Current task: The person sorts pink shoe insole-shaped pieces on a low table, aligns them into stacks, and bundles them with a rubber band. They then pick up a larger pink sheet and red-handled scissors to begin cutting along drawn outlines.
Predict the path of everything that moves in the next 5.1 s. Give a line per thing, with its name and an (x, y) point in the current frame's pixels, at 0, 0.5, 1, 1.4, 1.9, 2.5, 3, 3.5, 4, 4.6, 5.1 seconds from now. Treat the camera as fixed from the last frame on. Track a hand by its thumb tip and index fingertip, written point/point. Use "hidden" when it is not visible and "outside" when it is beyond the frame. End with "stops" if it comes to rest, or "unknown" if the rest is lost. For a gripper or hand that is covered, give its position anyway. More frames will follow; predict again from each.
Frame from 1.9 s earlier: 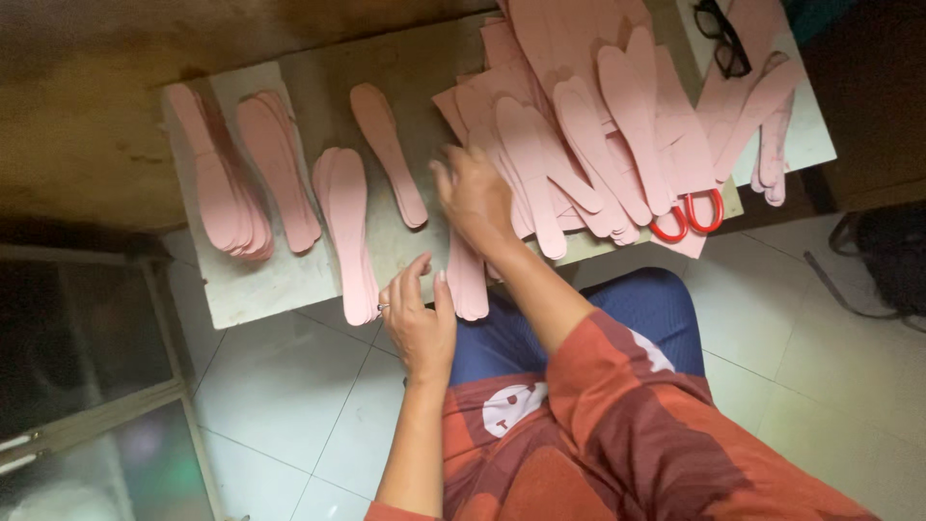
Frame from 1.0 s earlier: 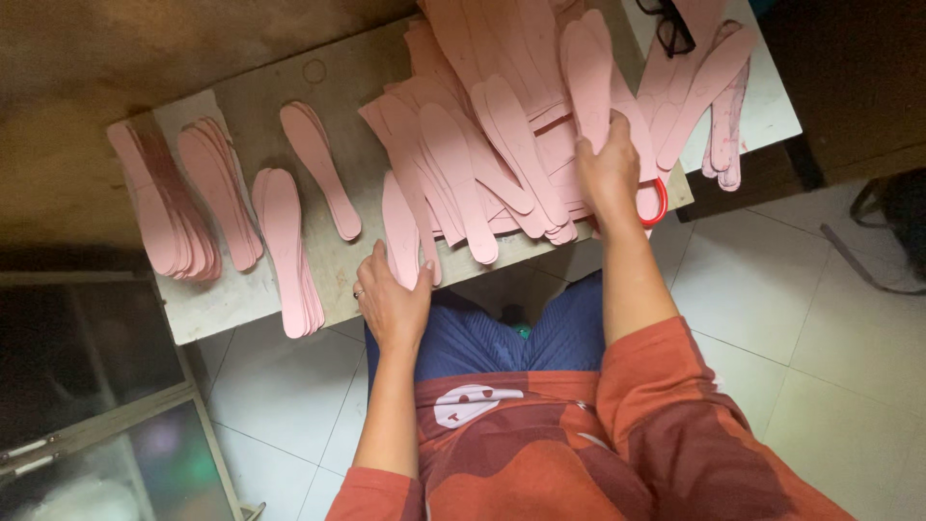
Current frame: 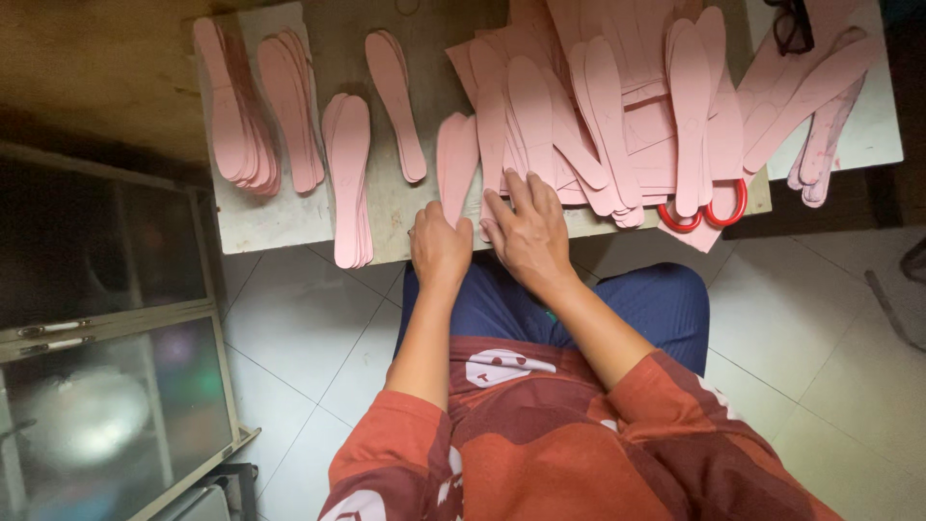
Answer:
stack of pink insoles: (456, 171) (472, 200) (474, 226) (473, 231) (480, 232) (504, 259) (439, 237) (442, 208) (435, 229) (444, 228) (436, 230)
stack of pink insoles: (349, 177) (349, 177) (349, 177) (349, 177) (349, 177) (349, 177) (349, 177) (349, 177) (347, 167) (334, 163) (322, 158)
left hand: (463, 217)/(438, 205) (488, 262)/(467, 232) (465, 261)/(468, 241) (453, 259)/(465, 239) (456, 262)/(475, 253) (503, 293)/(500, 251) (455, 224)/(435, 192) (462, 261)/(429, 217) (359, 227)/(330, 218) (331, 218)/(314, 212) (333, 229)/(362, 212)
right hand: (486, 222)/(488, 190) (465, 233)/(476, 210) (512, 237)/(499, 232) (511, 239)/(503, 231) (505, 242)/(496, 231) (500, 226)/(532, 182) (405, 221)/(419, 209) (458, 210)/(459, 202) (445, 220)/(456, 216) (448, 218)/(473, 189) (444, 213)/(466, 178)

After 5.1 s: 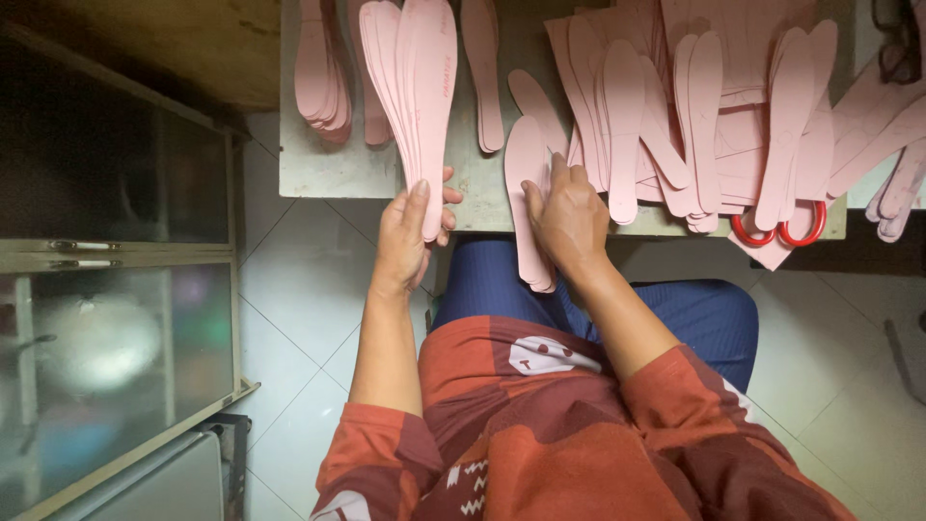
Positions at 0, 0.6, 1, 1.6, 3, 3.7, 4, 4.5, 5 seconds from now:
stack of pink insoles: (528, 200) (556, 276) stops
stack of pink insoles: (415, 109) (542, 146) (551, 156) (542, 166) (536, 180) (538, 179) (539, 177) (564, 191) (564, 224)
left hand: (421, 182)/(446, 171) (521, 241)/(524, 215) (532, 235)/(542, 225) (541, 241)/(544, 234) (545, 247)/(552, 248) (551, 250)/(555, 258) (557, 256)/(554, 245) (546, 242)/(521, 201) (568, 246)/(581, 234)
right hand: (526, 186)/(556, 154) (550, 206)/(542, 173) (571, 197)/(553, 178) (560, 206)/(553, 182) (554, 210)/(551, 189) (557, 211)/(552, 190) (561, 217)/(556, 195) (568, 238)/(549, 227) (594, 223)/(604, 216)

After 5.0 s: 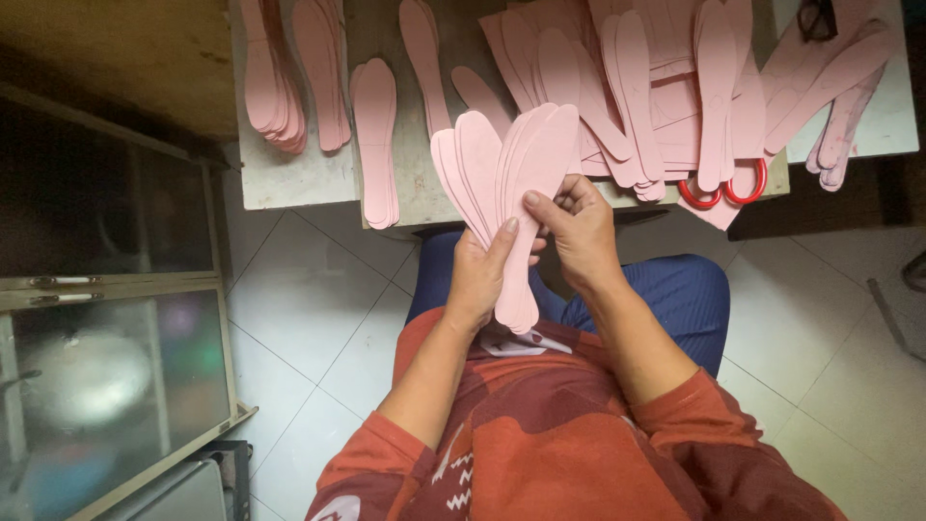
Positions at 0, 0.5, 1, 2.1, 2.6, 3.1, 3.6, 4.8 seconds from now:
stack of pink insoles: (483, 186) (483, 186) (483, 186) (483, 186) (483, 186) (483, 186) (485, 176) (376, 138)
stack of pink insoles: (509, 203) (513, 199) (474, 207) (377, 131) (368, 140) (374, 138) (374, 138) hidden
left hand: (510, 220)/(525, 209) (511, 228)/(516, 218) (482, 206)/(482, 202) (346, 137)/(333, 137) (335, 141)/(314, 144) (333, 132)/(314, 135) (355, 177)/(325, 168) (367, 151)/(342, 134)
right hand: (532, 196)/(542, 189) (543, 199)/(542, 187) (502, 236)/(505, 199) (391, 205)/(391, 217) (374, 211)/(391, 193) (608, 134)/(608, 145) (497, 231)/(509, 226) (384, 171)/(402, 157)

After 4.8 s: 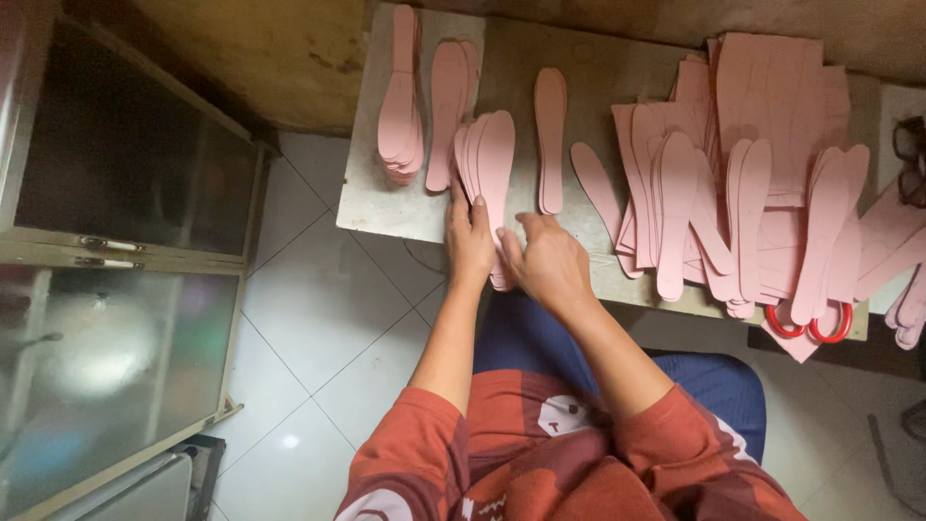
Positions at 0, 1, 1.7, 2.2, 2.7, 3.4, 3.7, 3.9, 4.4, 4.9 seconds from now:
stack of pink insoles: (450, 113) (446, 102) (456, 95) (657, 173) (648, 306) (640, 336) (653, 340) (656, 335) (658, 331) (663, 347)
left hand: (479, 203)/(456, 178) (458, 180)/(445, 149) (458, 185)/(448, 149) (467, 184)/(449, 147) (674, 357)/(670, 341) (666, 363)/(658, 345) (672, 370)/(662, 351) (659, 352)/(668, 343) (663, 348)/(656, 338) (677, 364)/(661, 354)
right hand: (506, 233)/(520, 221) (446, 80)/(454, 53) (442, 41)/(455, 3) (721, 109)/(761, 44) (685, 316)/(719, 272) (699, 345)/(686, 325) (703, 342)/(687, 327) (715, 339)/(699, 325) (728, 343)/(708, 320) (715, 333)/(691, 311)

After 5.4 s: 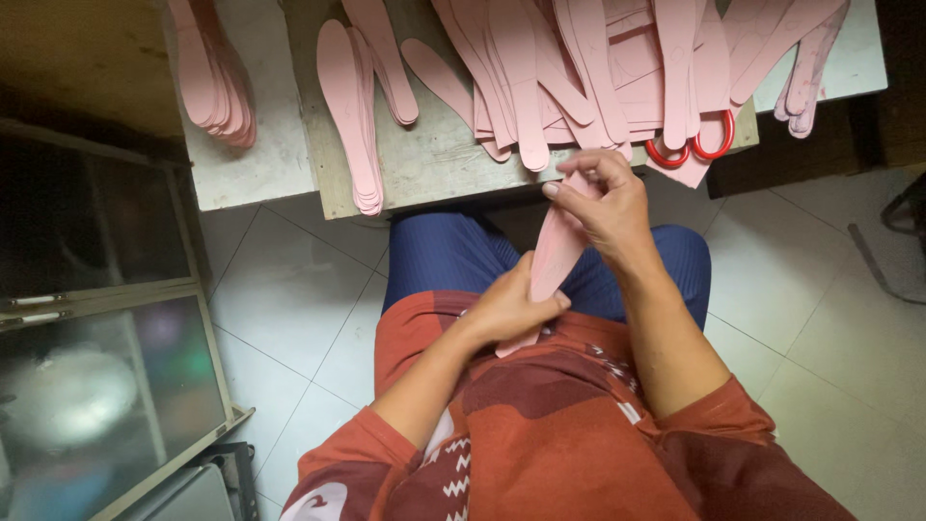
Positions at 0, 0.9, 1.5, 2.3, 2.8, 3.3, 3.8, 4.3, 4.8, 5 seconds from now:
stack of pink insoles: (554, 258) (379, 60) (339, 109) stops
thin stack of pink insoles: (383, 55) (383, 55) (383, 55) (383, 55) (383, 55) (369, 26) (367, 25) (393, 29) (433, 121) (451, 154)
left hand: (565, 302)/(552, 268) (428, 86)/(370, 59) (350, 103)/(314, 83) (335, 109)/(318, 92) (330, 124)/(322, 108) (344, 142)/(329, 120) (346, 141)/(336, 122) (345, 139)/(337, 121) (366, 136)/(350, 114) (451, 150)/(478, 145)
right hand: (555, 187)/(578, 162) (433, 108)/(449, 42) (355, 180)/(353, 163) (443, 85)/(446, 82) (441, 105)/(445, 96) (375, 79)/(397, 66) (378, 76)/(400, 59) (412, 84)/(421, 62) (447, 168)/(432, 165) (482, 179)/(467, 188)

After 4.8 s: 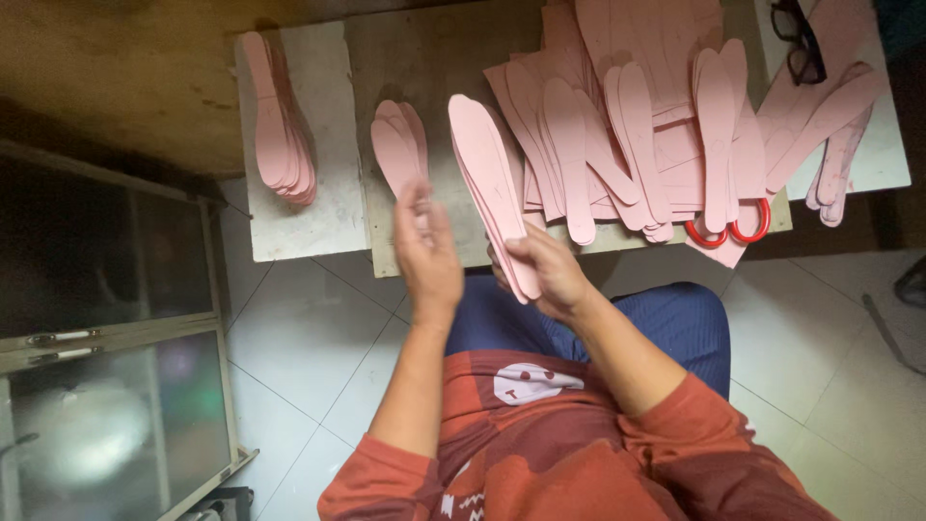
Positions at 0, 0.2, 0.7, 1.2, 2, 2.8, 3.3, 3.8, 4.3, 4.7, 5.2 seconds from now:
thin stack of pink insoles: (492, 195) (507, 230) (547, 278) (563, 277) (576, 282) (506, 251) (460, 190) (461, 158) (392, 181) stops
left hand: (438, 212)/(421, 189) (519, 232)/(542, 226) (539, 283)/(551, 262) (547, 281)/(552, 265) (544, 275)/(556, 261) (518, 241)/(534, 241) (407, 270)/(362, 253) (456, 249)/(396, 221) (388, 242)/(366, 208) (400, 205)/(385, 176) (385, 204)/(374, 176)
right hand: (510, 245)/(495, 240) (540, 255)/(523, 261) (587, 249)/(587, 236) (591, 249)/(585, 242) (599, 248)/(583, 239) (536, 276)/(532, 228) (505, 225)/(497, 189) (483, 197)/(488, 177) (411, 203)/(418, 166) (430, 198)/(430, 173) (429, 199)/(426, 182)

